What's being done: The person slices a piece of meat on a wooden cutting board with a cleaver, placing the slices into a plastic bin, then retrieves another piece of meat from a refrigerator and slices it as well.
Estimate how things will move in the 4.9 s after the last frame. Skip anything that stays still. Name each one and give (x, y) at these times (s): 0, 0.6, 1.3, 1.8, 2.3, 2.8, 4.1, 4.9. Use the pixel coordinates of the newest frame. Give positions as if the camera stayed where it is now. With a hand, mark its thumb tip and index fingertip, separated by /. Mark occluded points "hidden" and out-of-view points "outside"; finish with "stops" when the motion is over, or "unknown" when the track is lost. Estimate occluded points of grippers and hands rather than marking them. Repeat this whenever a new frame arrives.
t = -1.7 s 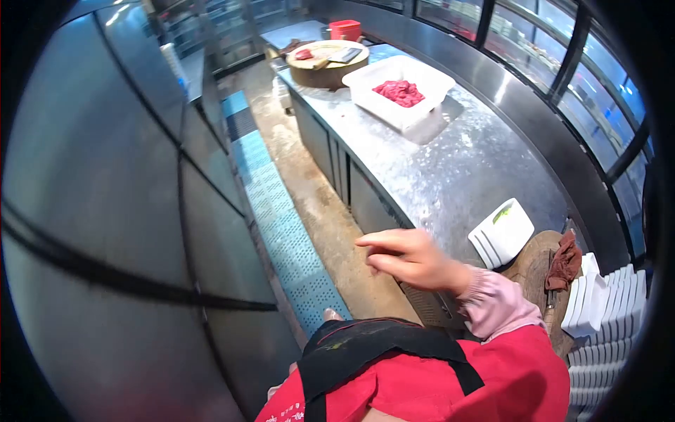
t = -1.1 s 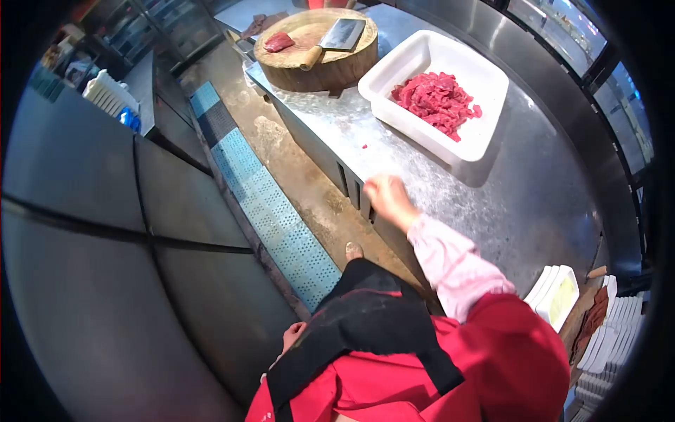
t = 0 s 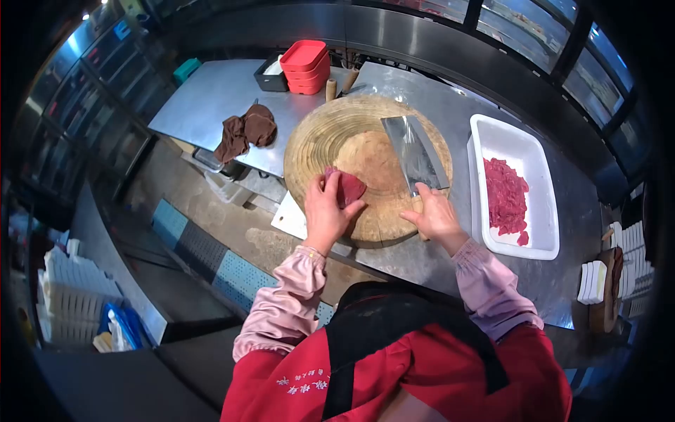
cleaver with wooden handle: (416, 160) (432, 114) (388, 188) (357, 171) (361, 169) (365, 174) (343, 160) (379, 187)
chunk of raw red meat: (345, 188) (368, 187) (363, 186) (357, 198) (357, 195) (368, 180) (355, 172) (354, 190)
left hand: (355, 202)/(335, 174) (372, 193)/(353, 170) (360, 200)/(359, 195) (347, 216)/(344, 210) (344, 208)/(348, 210) (364, 191)/(358, 175) (367, 191)/(356, 170) (356, 212)/(344, 195)
right hand: (412, 211)/(421, 186) (461, 157)/(458, 154) (460, 218)/(455, 205) (428, 198)/(430, 191) (428, 195)/(433, 191) (423, 198)/(427, 195) (402, 184)/(406, 181) (448, 203)/(449, 197)

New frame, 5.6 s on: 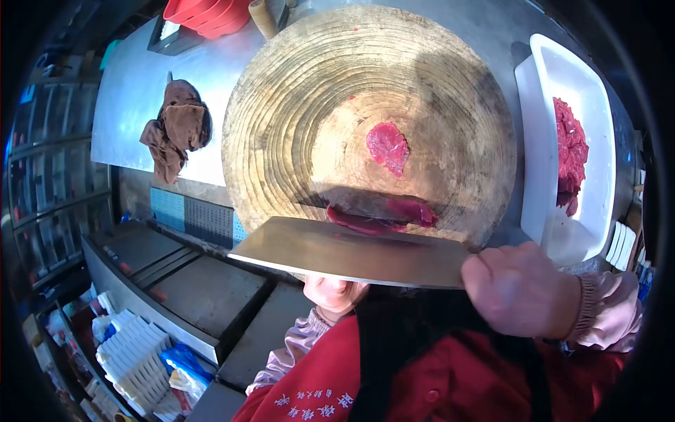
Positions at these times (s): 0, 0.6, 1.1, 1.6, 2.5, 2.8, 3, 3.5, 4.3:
cleaver with wooden handle: (356, 255) (373, 235) (404, 272) (377, 261) (387, 273) (372, 268) (361, 263) (349, 253) (365, 270)
chunk of raw red meat: (361, 220) (368, 254) (361, 224) (361, 222) (362, 229) (356, 227) (353, 225) (364, 271) (352, 229)
left hand: (352, 264)/(344, 250) (373, 246)/(352, 237) (356, 275)/(343, 254) (359, 261)/(348, 252) (364, 259)/(351, 253) (353, 266)/(342, 255) (355, 265)/(341, 252) (365, 249)/(344, 243) (350, 266)/(338, 255)
right hand: (481, 289)/(491, 285) (475, 276)/(477, 265) (516, 304)/(519, 293) (490, 296)/(502, 288) (505, 298)/(511, 292) (493, 294)/(500, 287) (481, 292)/(490, 285) (460, 280)/(466, 271) (490, 292)/(497, 286)

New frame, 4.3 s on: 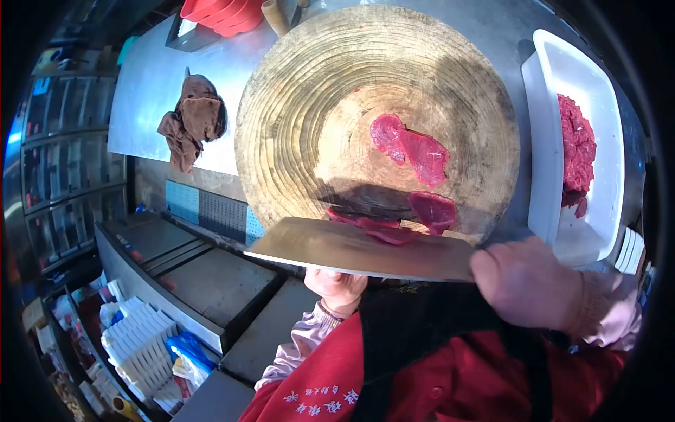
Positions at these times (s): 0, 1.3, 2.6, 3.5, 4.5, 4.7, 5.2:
cleaver with wooden handle: (364, 253) (397, 263) (399, 268) (354, 239) (452, 112) (407, 211) (381, 266)
chunk of raw red meat: (356, 217) (362, 221) (362, 224) (368, 259) (367, 238) (368, 240) (358, 225)
left hand: (353, 253)/(341, 242) (360, 248)/(351, 244) (359, 254)/(347, 251) (361, 240)/(343, 232) (354, 242)/(349, 239) (351, 239)/(348, 239) (363, 252)/(348, 246)
right hand: (489, 281)/(496, 275) (508, 293)/(513, 287) (508, 297)/(515, 293) (454, 276)/(461, 263) (505, 197)/(512, 205) (482, 265)/(496, 262) (495, 299)/(499, 290)

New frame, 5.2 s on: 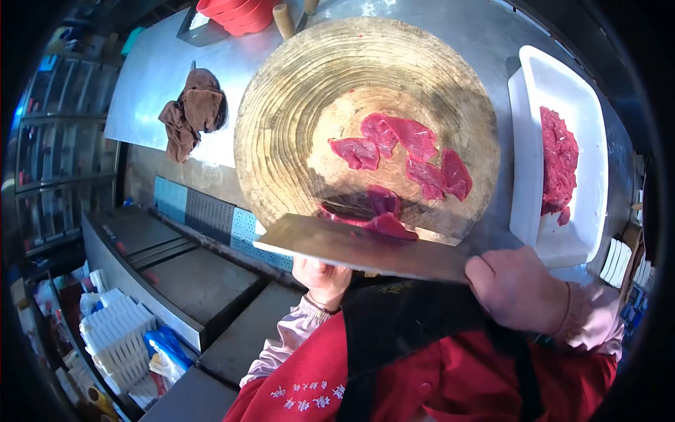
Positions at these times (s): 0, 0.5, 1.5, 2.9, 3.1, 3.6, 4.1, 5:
cleaver with wooden handle: (367, 250) (344, 238) (380, 254) (380, 256) (332, 238) (346, 238) (378, 254) (318, 233)
chunk of raw red meat: (346, 214) (339, 212) (348, 218) (346, 222) (340, 219) (348, 252) (345, 226) (348, 251)
right hand: (478, 283)/(481, 274) (455, 270)/(462, 263) (487, 282)/(493, 277) (482, 281)/(487, 278) (449, 272)/(455, 264) (445, 273)/(450, 263) (482, 290)/(484, 281) (419, 273)/(425, 265)

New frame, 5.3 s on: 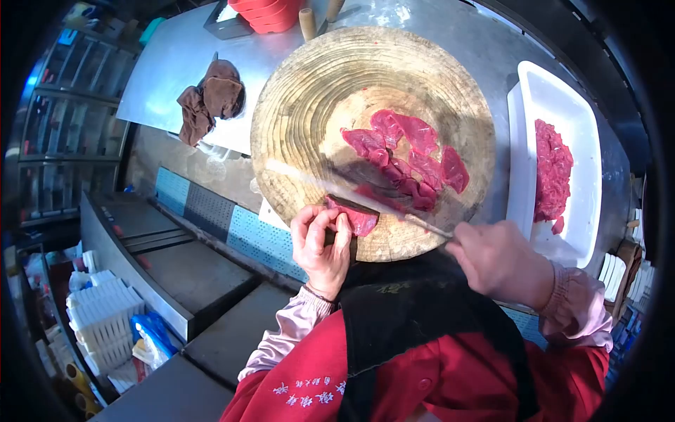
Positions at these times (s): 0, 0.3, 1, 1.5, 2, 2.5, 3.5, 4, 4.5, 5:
cleaver with wooden handle: (364, 198) (381, 232) (366, 187) (380, 230) (361, 194) (370, 226) (374, 224) (289, 195) (365, 223) (336, 209)
chunk of raw red meat: (354, 217) (349, 222) (356, 220) (343, 209) (352, 218) stops
right hand: (456, 252)/(467, 245) (465, 272)/(479, 267) (452, 242)/(454, 235) (471, 275)/(471, 264) (439, 240)/(449, 234) (457, 266)/(460, 257) (458, 269)/(466, 264) (375, 239)/(377, 232) (441, 273)/(456, 266) (418, 256)/(428, 248)

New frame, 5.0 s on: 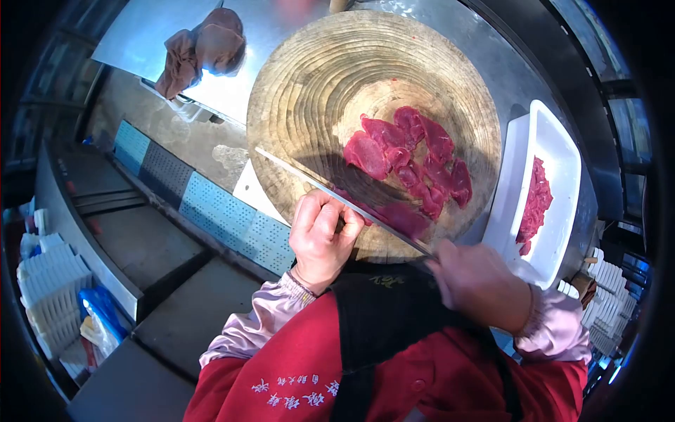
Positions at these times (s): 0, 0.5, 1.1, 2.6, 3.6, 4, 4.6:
cleaver with wooden handle: (348, 204) (386, 193) (364, 209) (360, 199) (320, 178) (387, 195) (366, 205)
chunk of raw red meat: (361, 217) (362, 214) (365, 215) (362, 215) (356, 212) (357, 211) (346, 208)
right hand: (431, 267)/(444, 261) (451, 264)/(462, 260) (440, 276)/(452, 269) (438, 264)/(442, 256) (411, 255)/(420, 246) (451, 272)/(462, 264) (441, 271)/(455, 263)

